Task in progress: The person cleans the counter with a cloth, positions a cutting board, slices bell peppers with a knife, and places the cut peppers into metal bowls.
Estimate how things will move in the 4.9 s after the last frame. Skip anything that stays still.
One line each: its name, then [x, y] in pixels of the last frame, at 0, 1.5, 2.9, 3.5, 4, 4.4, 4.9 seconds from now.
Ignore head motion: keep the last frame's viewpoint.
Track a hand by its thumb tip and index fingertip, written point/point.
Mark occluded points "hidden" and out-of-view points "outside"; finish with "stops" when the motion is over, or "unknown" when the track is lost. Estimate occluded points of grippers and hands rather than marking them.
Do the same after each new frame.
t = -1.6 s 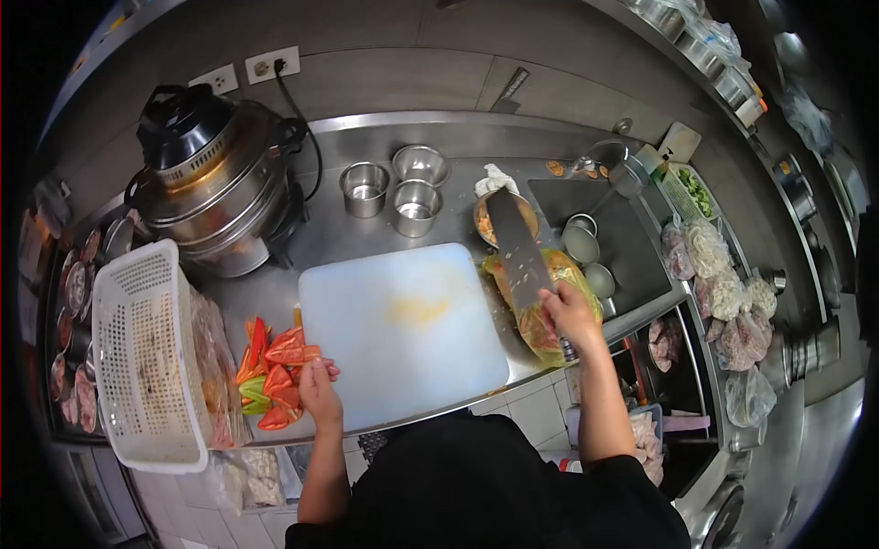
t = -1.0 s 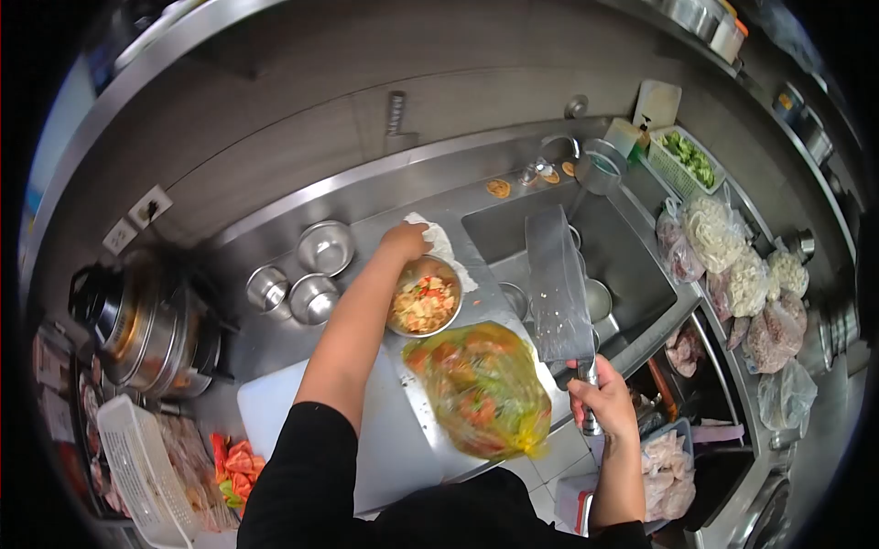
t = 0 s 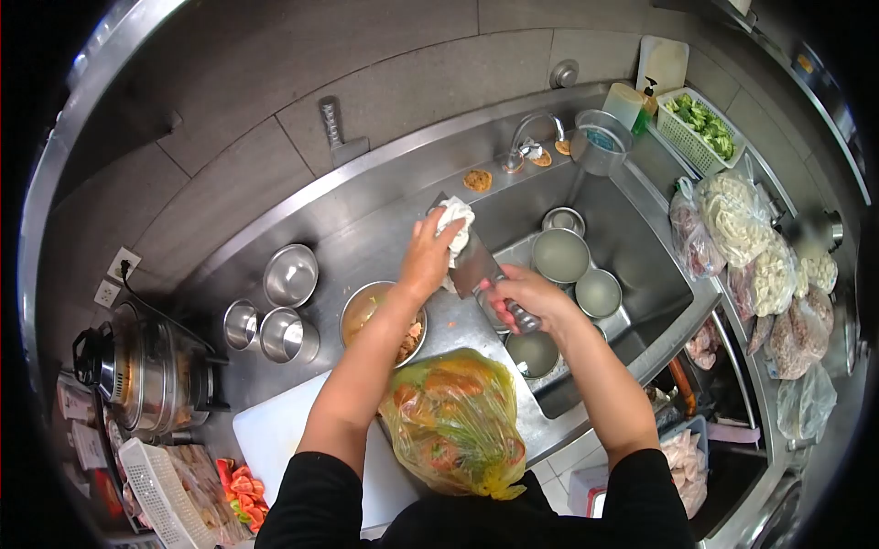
large steel cleaver: [472, 261] [517, 251] [547, 315] [353, 458] [354, 483] [359, 474] [321, 467]
white cloth: [455, 226] [416, 255] [382, 247] stops
straight-sided steel cup: [243, 324] [243, 324] [243, 324] [246, 327] [252, 352] stops
straight-sided steel cup: [287, 335] [287, 335] [287, 335] [287, 335] [295, 353] stops
shallow round steel bowl: [290, 274] [290, 274] [290, 274] [290, 274] [290, 274] [290, 294] [297, 295]
left hand: [442, 243]/[462, 218] [394, 240]/[404, 229] [287, 267]/[280, 276] [285, 378]/[270, 352] [272, 335]/[268, 314] [301, 319]/[296, 311] [226, 515]/[228, 511]
right hand: [489, 289]/[486, 283] [554, 324]/[548, 309] [583, 406]/[573, 394] [413, 539]/[403, 525] [410, 540]/[409, 516] [414, 520]/[414, 497] [363, 504]/[368, 494]

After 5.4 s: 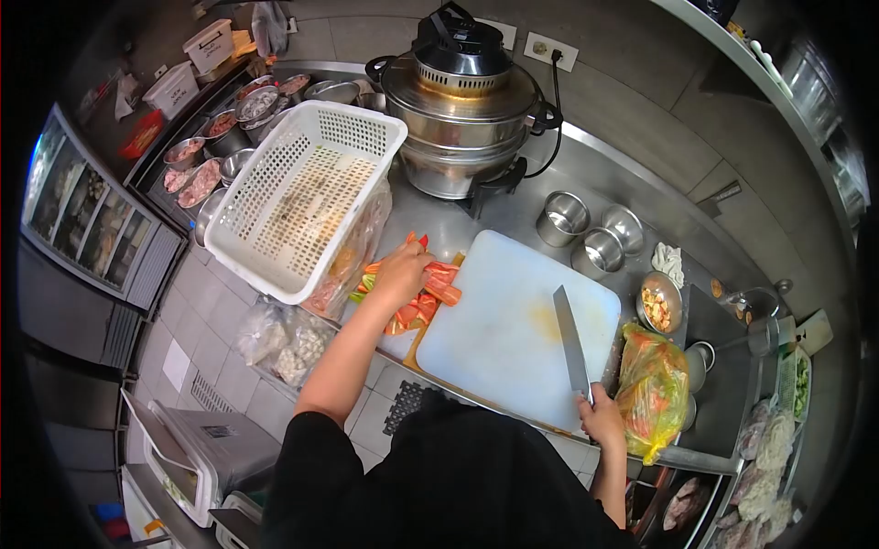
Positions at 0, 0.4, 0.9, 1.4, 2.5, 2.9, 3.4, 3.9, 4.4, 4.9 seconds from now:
large steel cleaver: [571, 346] [578, 344] [582, 343] [555, 360] [589, 351] [587, 350] [587, 350] [547, 321] [534, 309] [528, 302]
red bell pepper piece: [441, 288] [500, 318] [530, 329] [521, 337] [512, 345] [512, 345] [507, 343] [521, 343] [531, 341] [531, 341]
left hand: [426, 269]/[431, 258] [497, 307]/[501, 300] [531, 315]/[537, 306] [515, 327]/[518, 323] [579, 220]/[576, 214] [567, 238]/[561, 219] [494, 343]/[495, 327] [505, 350]/[518, 345] [520, 340]/[523, 338] [519, 341]/[524, 338]
right hand: [580, 397]/[588, 395] [589, 390]/[596, 392] [591, 394]/[595, 389] [578, 412]/[584, 407] [592, 402]/[598, 398] [591, 403]/[597, 398] [592, 401]/[598, 397] [565, 373]/[570, 364] [556, 361]/[558, 354] [545, 354]/[550, 348]

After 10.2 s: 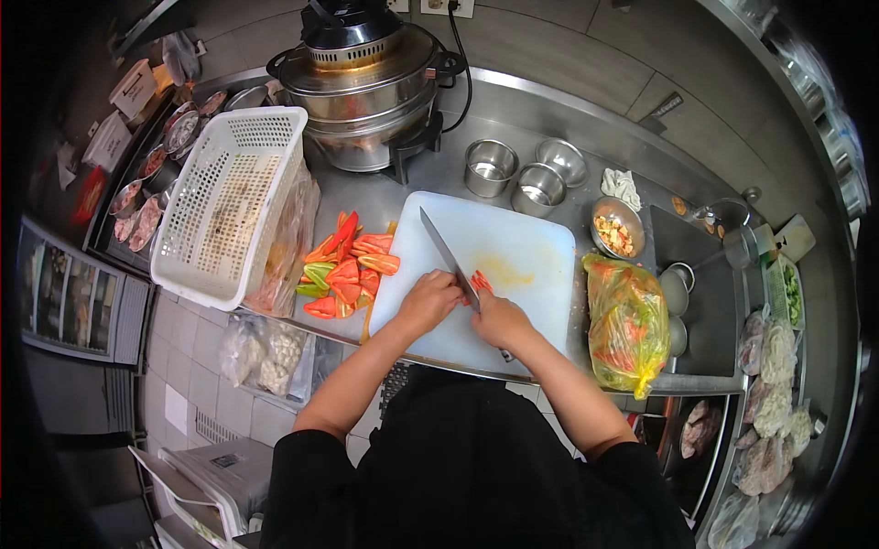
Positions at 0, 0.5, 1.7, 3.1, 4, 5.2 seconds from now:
large steel cleaver: [450, 259] [453, 260] [481, 273] [533, 273] [465, 272] [451, 258]
left hand: [456, 297]/[460, 295] [457, 298]/[461, 298] [444, 293]/[442, 283] [485, 163]/[477, 159] [448, 315]/[453, 307] [463, 308]/[466, 301]
right hand: [477, 312]/[480, 299] [479, 310]/[482, 295] [505, 323]/[507, 318] [546, 321]/[550, 316] [498, 319]/[500, 305] [483, 309]/[487, 295]

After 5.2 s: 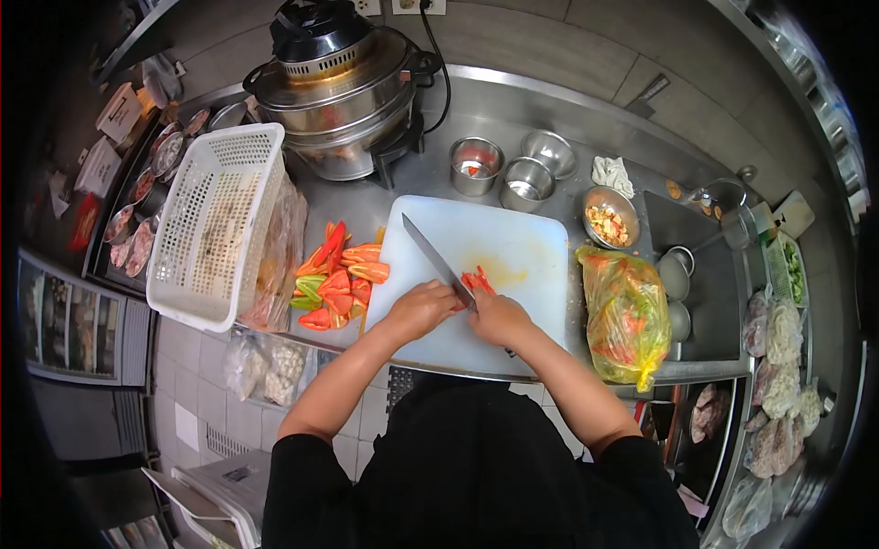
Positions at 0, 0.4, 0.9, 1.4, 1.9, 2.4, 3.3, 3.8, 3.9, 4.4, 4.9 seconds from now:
large steel cleaver: [439, 262] [438, 265] [435, 265] [433, 263] [430, 263] [432, 265] [430, 268] [431, 269] [432, 269] [444, 264] [456, 276]
left hand: [455, 311]/[457, 305] [452, 313]/[454, 306] [449, 312]/[451, 304] [449, 314]/[451, 303] [448, 315]/[448, 305] [442, 312]/[442, 304] [441, 309]/[444, 304] [442, 304]/[443, 302] [443, 306]/[443, 303] [422, 298]/[424, 291] [369, 243]/[370, 237]

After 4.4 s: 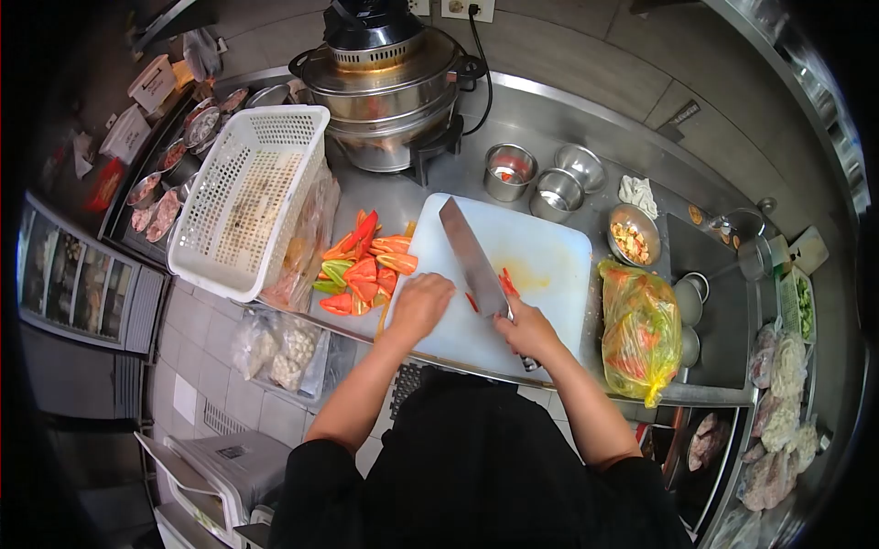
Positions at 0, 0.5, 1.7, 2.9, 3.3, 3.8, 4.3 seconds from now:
large steel cleaver: [474, 261] [484, 275] [479, 280] [539, 276] [541, 274] [541, 273] [532, 272]
orange-red bell pepper piece: [393, 244] [399, 243] [460, 288] hidden [445, 299] stops
left hand: [449, 292]/[451, 286] [400, 234]/[402, 229] [453, 283]/[457, 276] [466, 282]/[468, 271] [475, 271]/[474, 267] [505, 167]/[504, 167] [448, 288]/[443, 277]
right hand: [496, 315]/[499, 306] [504, 319]/[506, 313] [509, 332]/[514, 322] [555, 327]/[561, 319] [558, 325]/[563, 320] [556, 326]/[562, 320] [551, 326]/[555, 318]

